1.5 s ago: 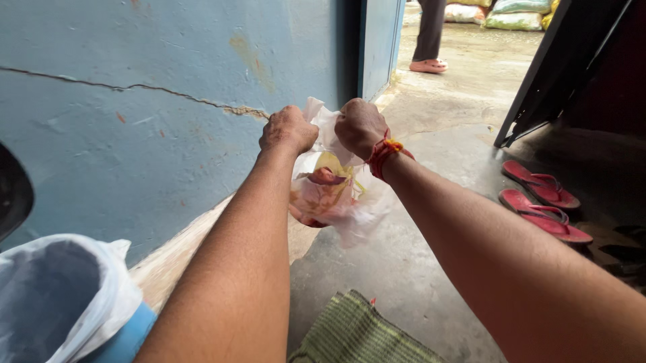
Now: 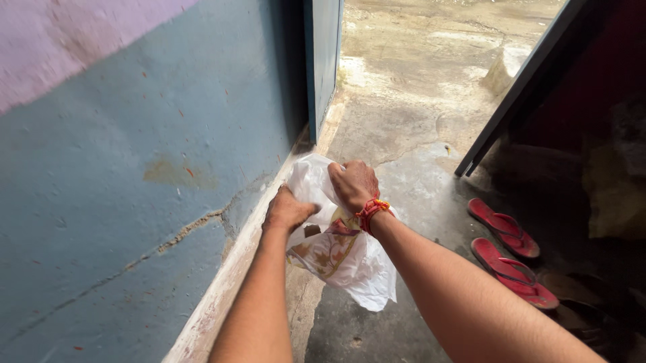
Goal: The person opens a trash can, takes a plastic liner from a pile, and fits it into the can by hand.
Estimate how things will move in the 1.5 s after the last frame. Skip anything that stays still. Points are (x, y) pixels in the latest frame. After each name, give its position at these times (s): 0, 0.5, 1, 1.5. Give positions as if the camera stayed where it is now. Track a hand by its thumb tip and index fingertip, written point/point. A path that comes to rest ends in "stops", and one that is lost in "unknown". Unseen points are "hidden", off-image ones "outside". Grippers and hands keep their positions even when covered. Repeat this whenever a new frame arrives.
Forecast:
white plastic bag with food scraps: (338, 237) (355, 187) (382, 129) (405, 98)
left hand: (316, 207)/(297, 195) (295, 155)/(286, 160) (312, 112)/(309, 119) (341, 44)/(337, 52)
right hand: (335, 168)/(338, 184) (388, 93)/(389, 116) (420, 31)/(420, 41) (429, 6)/(437, 32)

